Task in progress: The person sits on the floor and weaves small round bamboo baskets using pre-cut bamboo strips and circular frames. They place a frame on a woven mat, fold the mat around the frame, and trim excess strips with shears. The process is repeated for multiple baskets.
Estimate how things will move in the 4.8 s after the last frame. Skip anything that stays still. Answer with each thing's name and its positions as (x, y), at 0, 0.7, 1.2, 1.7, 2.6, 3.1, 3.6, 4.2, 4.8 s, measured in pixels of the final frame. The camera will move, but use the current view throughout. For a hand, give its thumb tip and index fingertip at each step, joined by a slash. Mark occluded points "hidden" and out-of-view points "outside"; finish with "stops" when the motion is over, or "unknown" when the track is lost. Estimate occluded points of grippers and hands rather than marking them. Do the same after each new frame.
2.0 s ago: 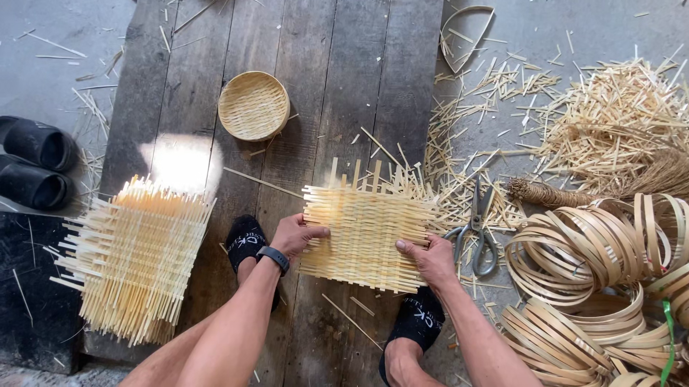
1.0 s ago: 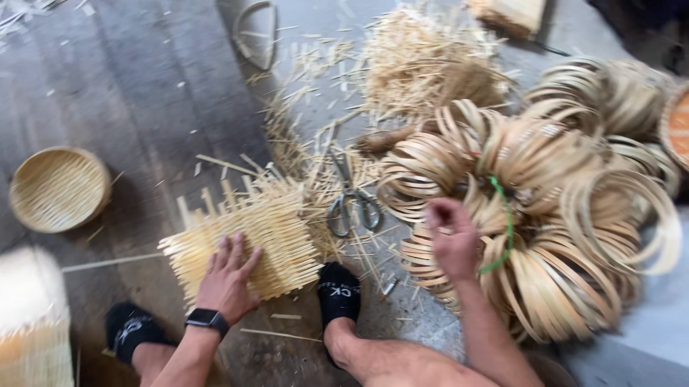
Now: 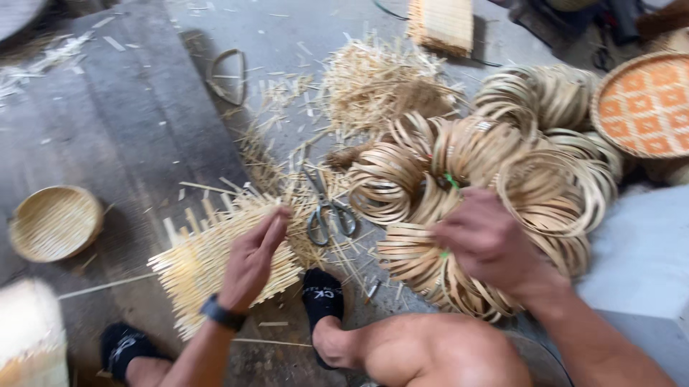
bamboo hoop frame: (455, 217) (261, 255) (253, 256) (248, 257) (226, 264) (254, 302) (276, 294) (236, 256) (258, 276)
left hand: (277, 228)/(282, 211) (187, 242)/(197, 270) (187, 257)/(201, 287) (192, 259)/(212, 267) (154, 259)/(168, 281) (215, 267)/(223, 290) (216, 266)/(232, 285) (165, 269)/(189, 264) (202, 263)/(206, 289)
right hand: (444, 237)/(435, 232) (281, 186)/(305, 211) (293, 188)/(309, 215) (285, 192)/(284, 187) (273, 225)/(266, 239) (222, 271)/(226, 253) (232, 259)/(237, 249) (266, 210)/(269, 222) (271, 214)/(289, 232)

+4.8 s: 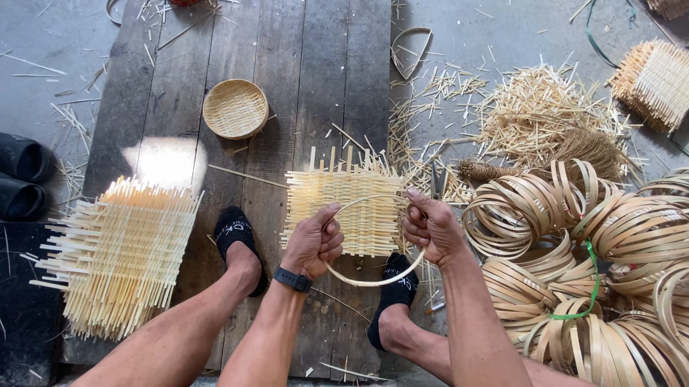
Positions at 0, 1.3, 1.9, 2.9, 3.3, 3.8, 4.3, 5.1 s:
woven bamboo mat (shaped into a round basket): (344, 210) (344, 210) (344, 210) (344, 210) (347, 205) (358, 204) (350, 189) (349, 212)
bamboo hoop frame: (375, 240) (348, 218) (348, 215) (346, 219) (348, 215) (356, 213) (351, 201) (349, 221)
left hand: (334, 204)/(327, 227) (311, 208)/(309, 200) (317, 209)/(313, 202) (313, 213)/(309, 208) (320, 199)/(315, 192) (352, 178)/(352, 180) (350, 172)/(349, 174) (350, 181)/(344, 189)
right hand: (412, 192)/(420, 216) (380, 213)/(385, 209) (380, 210)/(384, 207) (377, 210)/(382, 206) (367, 212)/(371, 223) (347, 244)/(350, 262) (355, 174)/(354, 171) (368, 180)/(364, 200)

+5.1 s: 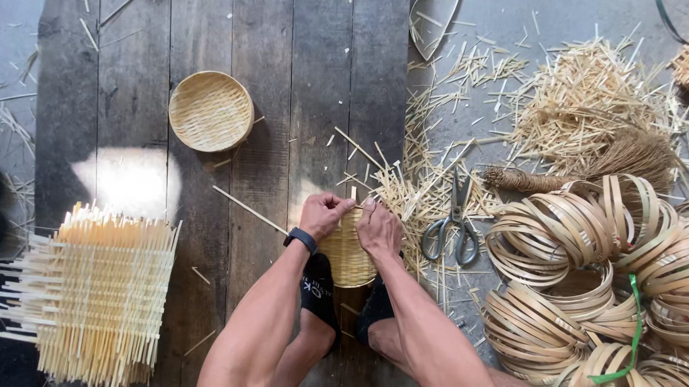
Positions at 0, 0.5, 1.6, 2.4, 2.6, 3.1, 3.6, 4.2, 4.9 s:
woven bamboo mat (shaped into a round basket): (351, 245) (347, 246) (354, 237) (346, 234) (351, 238) (360, 235) (364, 234) (364, 244) (358, 248)
bamboo hoop frame: (351, 247) (349, 249) (365, 248) (350, 237) (353, 241) (364, 235) (369, 236) (370, 246) (366, 249)
round wooden mold with block handle: hidden hidden (365, 252) (352, 237) (355, 240) (366, 236) (372, 238) (372, 246) (368, 246)
metal shears: (454, 221) (454, 221) (454, 221) (446, 226) (447, 240) (409, 238) (413, 232) (422, 233) (424, 238)
left hand: (351, 200)/(345, 207) (318, 219)/(306, 212) (354, 254)/(361, 245) (372, 260)/(343, 216) (370, 260)/(359, 209) (391, 251)/(354, 218) (386, 258)/(369, 214) (373, 266)/(382, 223) (390, 256)/(364, 226)
right hand: (372, 199)/(368, 220) (330, 204)/(336, 212) (496, 254)/(499, 255) (436, 250)/(445, 248) (430, 261)/(442, 250) (417, 257)/(432, 242) (428, 240)/(434, 235) (436, 238)/(440, 237) (427, 243)/(443, 239)

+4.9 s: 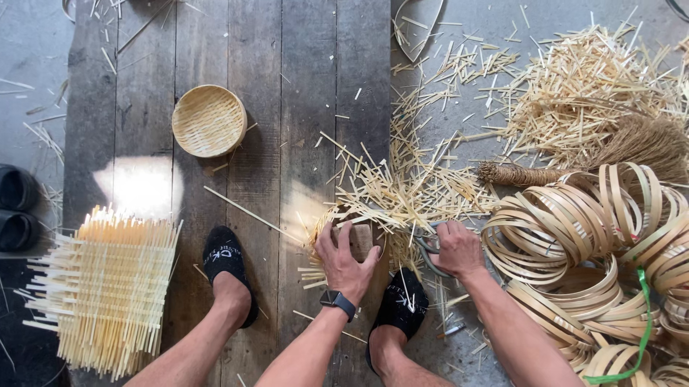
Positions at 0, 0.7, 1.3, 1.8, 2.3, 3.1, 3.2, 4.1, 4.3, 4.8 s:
woven bamboo mat (shaped into a round basket): (350, 245) (355, 239) (353, 236) (353, 238) (349, 241) (354, 240) (354, 240) (359, 248) (358, 248) (367, 252)
bamboo hoop frame: (352, 246) (358, 242) (354, 238) (353, 240) (349, 242) (354, 241) (354, 241) (359, 248) (358, 248) (367, 252)
round wooden mold with block handle: (354, 244) (360, 243) (355, 238) (355, 240) (350, 242) (354, 242) (354, 242) (360, 248) (359, 249) (367, 255)
metal shears: (422, 235) (408, 226) (414, 230) (414, 232) (408, 232) (407, 228) (400, 226) (448, 199) (457, 195) (457, 199)
left hand: (378, 254)/(350, 223) (369, 263)/(372, 229) (371, 251)/(349, 212) (363, 261)/(360, 215) (357, 264)/(368, 223) (371, 265)/(380, 236) (370, 268)/(381, 238) (359, 230)/(343, 204) (345, 219)/(339, 216) (365, 218)/(360, 213)
right hand: (426, 241)/(444, 238) (431, 230)/(436, 233) (427, 229)/(436, 235) (429, 232)/(435, 232) (423, 235)/(427, 233) (421, 239)/(435, 228) (421, 241)/(429, 228) (434, 219)/(464, 221) (439, 216)/(460, 197) (389, 241)/(394, 236)

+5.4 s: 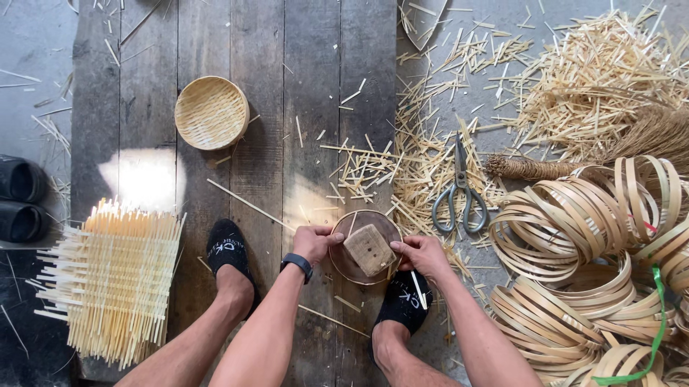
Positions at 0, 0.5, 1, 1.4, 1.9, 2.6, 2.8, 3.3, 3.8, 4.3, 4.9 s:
woven bamboo mat (shaped into a round basket): (365, 247) (364, 246) (364, 249) (361, 243) (358, 235) (322, 237) (321, 235) (281, 174) (199, 118) stops
bamboo hoop frame: (365, 247) (364, 246) (364, 249) (361, 243) (358, 235) (322, 237) (321, 235) (281, 174) (199, 118) stops
round wooden mold with block handle: (366, 247) (364, 244) (364, 246) (361, 243) (373, 241) (407, 248) (400, 268) (391, 277) (399, 280) (397, 277) (349, 249)
left hand: (340, 237)/(337, 230) (343, 260)/(349, 257) (348, 262)/(351, 257) (348, 264)/(344, 252) (359, 241)/(352, 225) (297, 206)/(300, 220) (311, 219)/(301, 205) (280, 218)/(289, 203) (215, 159)/(219, 145) (219, 160)/(223, 149) (320, 234)/(321, 222)
right hand: (394, 244)/(395, 245) (388, 258)/(386, 263) (389, 261)/(385, 267) (386, 257)/(384, 267) (361, 256)/(390, 229) (421, 256)/(403, 244) (417, 273)/(403, 257) (403, 283)/(400, 260) (407, 282)/(408, 258) (399, 273)/(404, 252) (386, 244)/(375, 240)

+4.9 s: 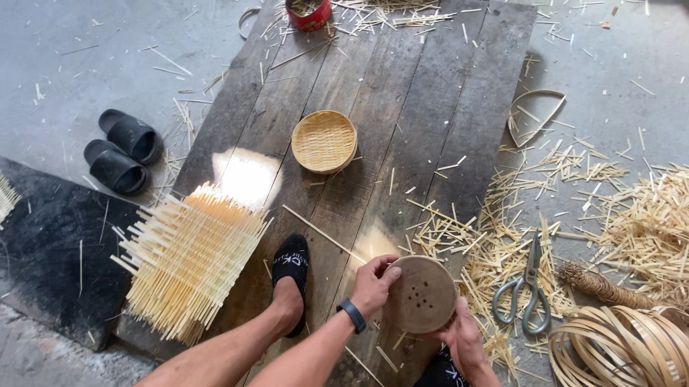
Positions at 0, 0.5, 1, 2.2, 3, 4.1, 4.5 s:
round wooden mold with block handle: (418, 293) (429, 280) hidden hidden hidden hidden hidden
woven bamboo mat: (192, 258) (209, 243) (425, 260) (434, 270) (463, 278) stops
left hand: (400, 268)/(400, 258) (252, 252)/(246, 244) (408, 306)/(432, 288) (386, 257)/(368, 236) (392, 230)/(353, 194) (495, 317)/(515, 334) (454, 272)/(449, 334)
right hand: (457, 303)/(441, 295) (448, 312)/(436, 318) (507, 306)/(473, 293) (491, 299)/(504, 289) outside (537, 385)/(549, 374) (468, 354)/(475, 347)

